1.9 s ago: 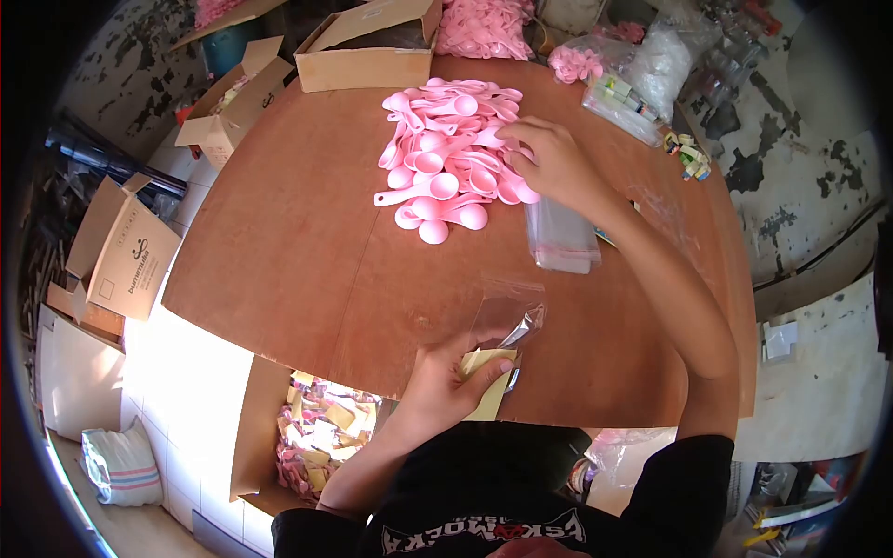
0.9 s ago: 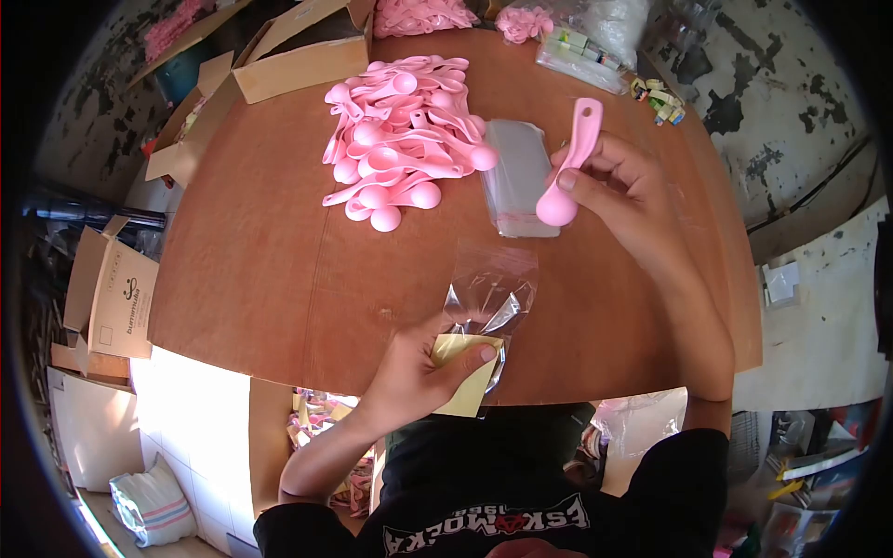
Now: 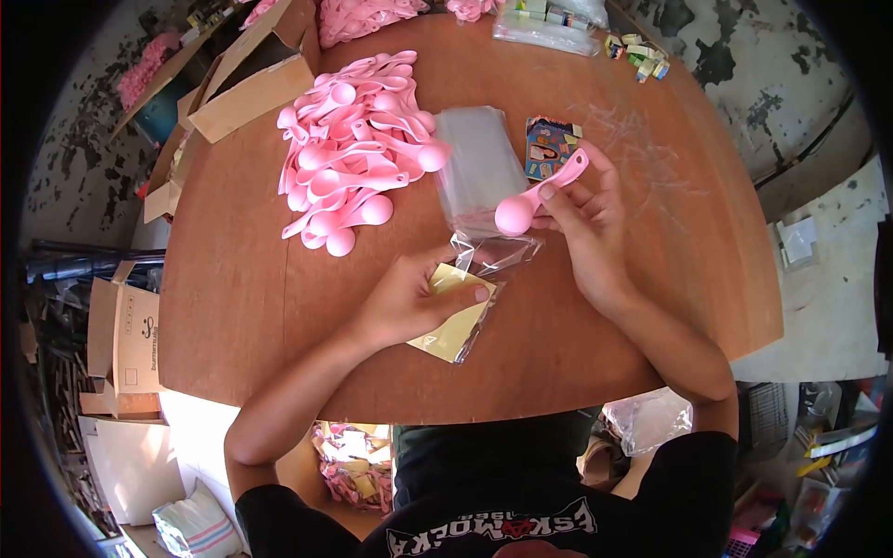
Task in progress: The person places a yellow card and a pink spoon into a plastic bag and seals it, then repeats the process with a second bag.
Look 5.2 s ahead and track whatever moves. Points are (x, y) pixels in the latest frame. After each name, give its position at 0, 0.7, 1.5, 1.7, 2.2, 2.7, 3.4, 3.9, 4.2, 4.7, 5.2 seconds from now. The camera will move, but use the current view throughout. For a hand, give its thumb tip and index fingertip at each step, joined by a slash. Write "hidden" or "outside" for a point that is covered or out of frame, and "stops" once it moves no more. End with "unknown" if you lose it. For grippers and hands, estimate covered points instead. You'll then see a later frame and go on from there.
clear plastic bag: (474, 286) (462, 296) (470, 319) (471, 319) (463, 325) (461, 323) (453, 327) (460, 351) (453, 360) (463, 331) (452, 305)
yellow card: (452, 315) (441, 333) (445, 356) (446, 357) (447, 359) (443, 362) (436, 364) (432, 386) (427, 390) (435, 374) (438, 347)
pink plastic spoon: (540, 194) (536, 215) (544, 214) (534, 221) (518, 243) (508, 259) (484, 284) (472, 335) (472, 337) (467, 321) (457, 291)
clear adhesive backing strip: hidden hidden hidden hidden hidden hidden hidden hidden (484, 287) (524, 251) (653, 162)
left hand: (486, 295)/(489, 268) (473, 307)/(470, 243) (480, 292)/(486, 290) (484, 297)/(488, 292) (487, 295)/(493, 287) (486, 290)/(502, 270) (464, 271)/(484, 261) (473, 307)/(488, 288) (470, 308)/(489, 289) (459, 286)/(483, 245) (416, 247)/(438, 218)
right hand: (546, 185)/(575, 146) (544, 199)/(546, 179) (556, 203)/(583, 156) (542, 214)/(572, 164) (537, 230)/(567, 181) (514, 254)/(543, 205) (496, 276)/(521, 235) (490, 280)/(496, 266) (497, 285)/(495, 277) (559, 208)/(551, 217) (659, 145)/(657, 139)

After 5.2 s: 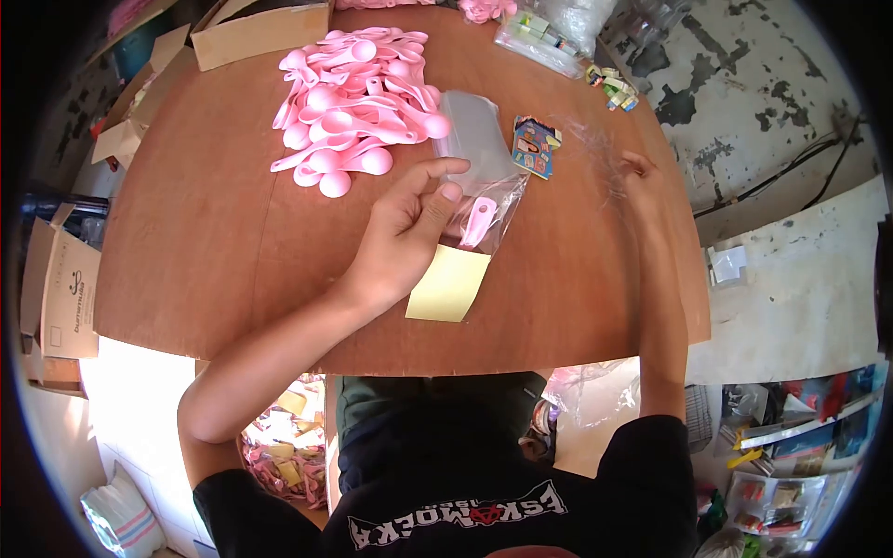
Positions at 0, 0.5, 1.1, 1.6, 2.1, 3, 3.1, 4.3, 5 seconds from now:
clear plastic bag: (467, 244) (497, 242) (507, 214) (478, 261) (474, 259) (423, 390) (374, 432) hidden hidden
yellow card: (448, 283) (477, 291) (500, 263) (476, 279) (473, 275) (417, 406) (364, 443) hidden hidden
pink plastic spoon: (474, 232) (503, 256) (516, 231) (488, 237) (482, 231) (428, 377) (379, 417) hidden hidden
left hand: (453, 183)/(464, 168) (492, 221)/(483, 151) (506, 248)/(490, 169) (471, 218)/(467, 207) (452, 216)/(460, 199) (395, 392)/(405, 372) (356, 430)/(364, 412) (467, 186)/(482, 174) (462, 181)/(487, 151)
right hand: (623, 161)/(621, 156) (528, 227)/(516, 201) (551, 192)/(538, 185) (506, 223)/(492, 217) (510, 224)/(496, 217) (506, 261)/(511, 211) (503, 247)/(501, 219) (481, 202)/(491, 162) (489, 210)/(482, 171)

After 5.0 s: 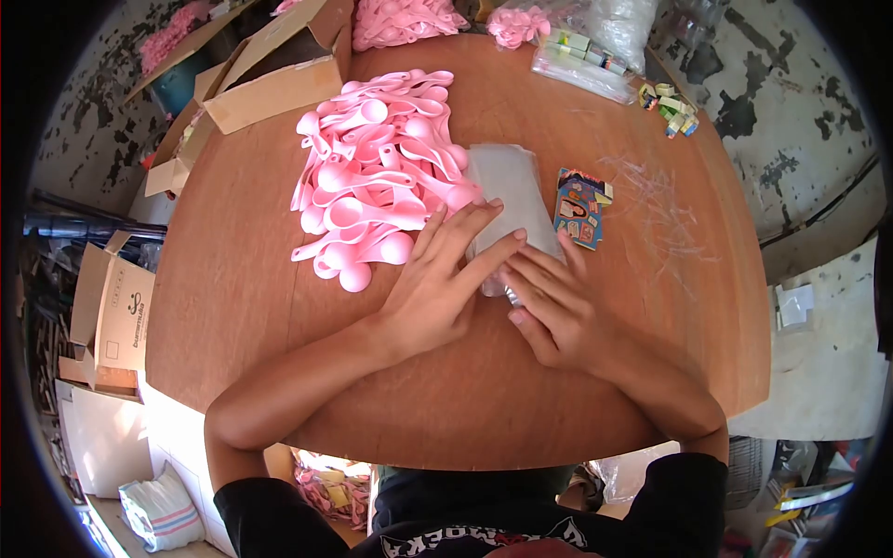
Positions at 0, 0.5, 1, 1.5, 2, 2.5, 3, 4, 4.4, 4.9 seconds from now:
clear plastic bag: (508, 216) (484, 256) (471, 248) (484, 269) (494, 284) (478, 289) (489, 296) (530, 309) (543, 312) (532, 350)
yellow card: (580, 208) (582, 204) (578, 206) (600, 210) (577, 237) (531, 267) (509, 306) hidden hidden hidden
left hand: (486, 278)/(510, 245) (468, 256)/(468, 247) (443, 256)/(447, 248) (480, 268)/(487, 259) (493, 274)/(497, 274) (506, 288)/(507, 292) (508, 315)/(511, 300) (517, 331)/(539, 319) (518, 327)/(543, 308) (514, 378)/(557, 342)
right hand: (516, 311)/(507, 268) (582, 240)/(579, 208) (571, 236)/(575, 220) (641, 228)/(630, 212) (619, 246)/(613, 232) (581, 259)/(577, 248) (540, 312)/(535, 291) (541, 339)/(542, 323) (538, 343)/(540, 325) (512, 359)/(507, 339)

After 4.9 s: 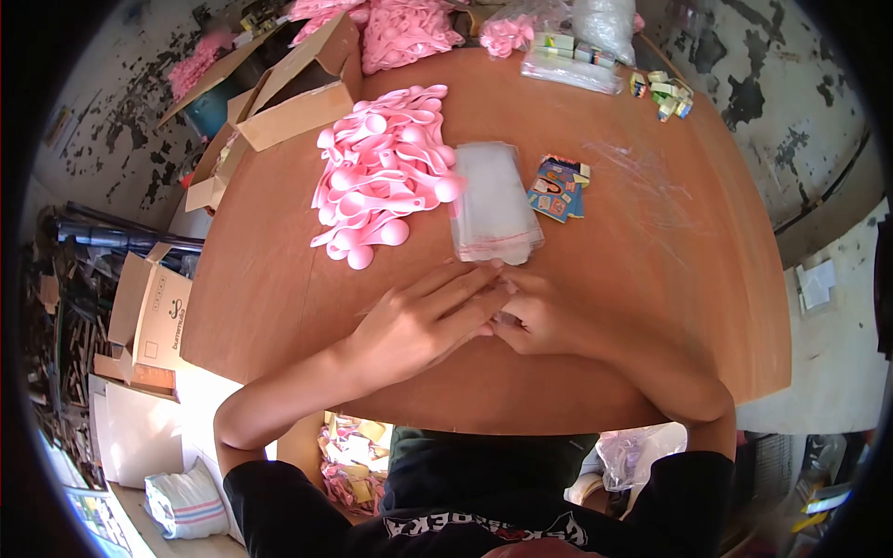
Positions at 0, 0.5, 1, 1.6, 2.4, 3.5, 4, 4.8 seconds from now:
clear plastic bag: (495, 304) (442, 315) (422, 309) (419, 309) (426, 310) (437, 315) stops
pink plastic spoon: hidden hidden hidden hidden (402, 115) (508, 249) (509, 258) (463, 275)
left hand: (472, 324)/(501, 285) (449, 323)/(464, 301) (429, 317)/(451, 301) (429, 316)/(451, 302) (437, 315)/(462, 291) (460, 312)/(472, 254) (459, 317)/(468, 245) (448, 274)/(472, 261)
right hand: (482, 316)/(475, 297) (520, 258)/(518, 221) (420, 110)/(414, 100) (371, 104)/(384, 98) (408, 124)/(407, 114) (536, 226)/(523, 226) (542, 223)/(524, 230) (485, 252)/(495, 231)

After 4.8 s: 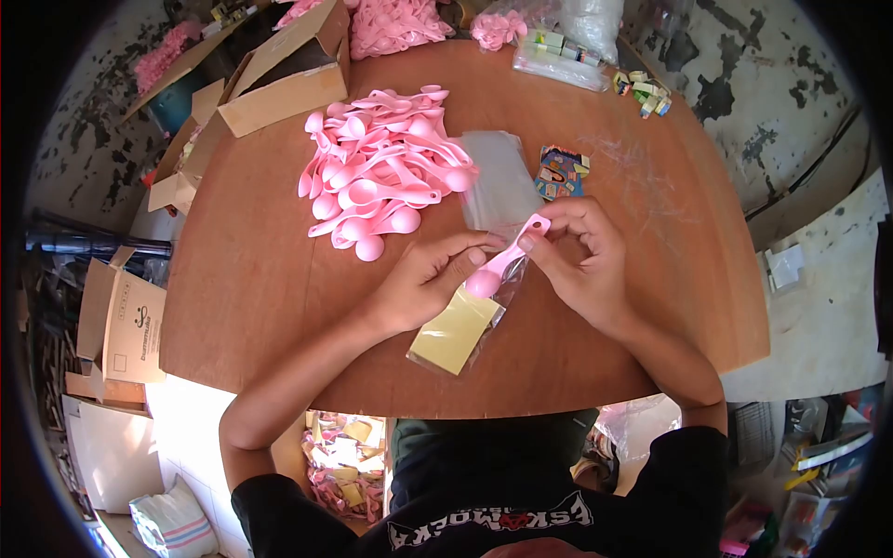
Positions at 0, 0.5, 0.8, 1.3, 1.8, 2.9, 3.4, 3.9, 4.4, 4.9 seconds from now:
clear plastic bag: (470, 307) (496, 149) (485, 192) (519, 169) (497, 116) (519, 111) (614, 114) (545, 135) (541, 116) (543, 96)
yellow card: (453, 331) (456, 193) (465, 238) (458, 209) (449, 173) (502, 142) (613, 131) (539, 166) (536, 148) (513, 141)
pink plastic spoon: (507, 258) (512, 133) (513, 176) (517, 181) (509, 131) (544, 120) (605, 131) (527, 160) (535, 142) (507, 134)
left hand: (484, 258)/(500, 246) (520, 65)/(533, 64) (519, 109)/(527, 107) (514, 144)/(530, 128) (487, 59)/(512, 31) (510, 67)/(499, 14) (544, 128)/(517, 52) (547, 120)/(549, 112) (524, 78)/(528, 70) (518, 109)/(513, 78)
right hand: (528, 236)/(538, 216) (562, 66)/(566, 45) (554, 90)/(554, 75) (563, 109)/(563, 103) (762, 85)/(742, 80) (573, 62)/(566, 60) (643, 68)/(633, 71) (611, 71)/(593, 81) (578, 85)/(562, 78) (626, 71)/(635, 36)

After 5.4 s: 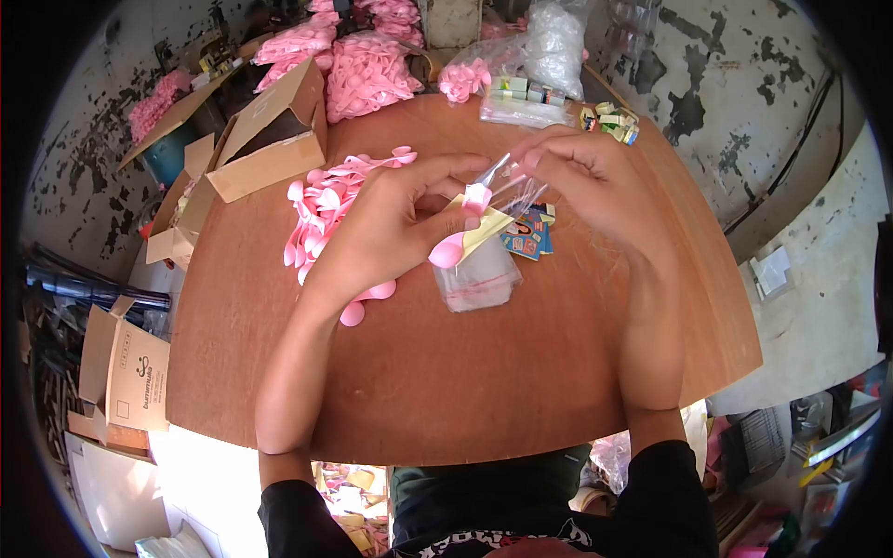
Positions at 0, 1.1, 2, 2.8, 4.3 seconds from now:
clear plastic bag: (491, 206) (517, 175) (519, 191) (514, 180) (486, 275)
yellow card: (474, 230) (507, 182) (499, 216) (497, 220) (460, 307)
pink plastic spoon: (462, 227) (520, 177) (540, 157) (529, 159) (443, 251)
left hand: (468, 219)/(479, 165) (464, 240)/(484, 172) (495, 221)/(503, 192) (493, 225)/(499, 176) (484, 236)/(509, 224)
right hand: (531, 169)/(519, 168) (569, 129)/(556, 122) (601, 114)/(585, 108) (561, 129)/(550, 122) (534, 212)/(534, 200)

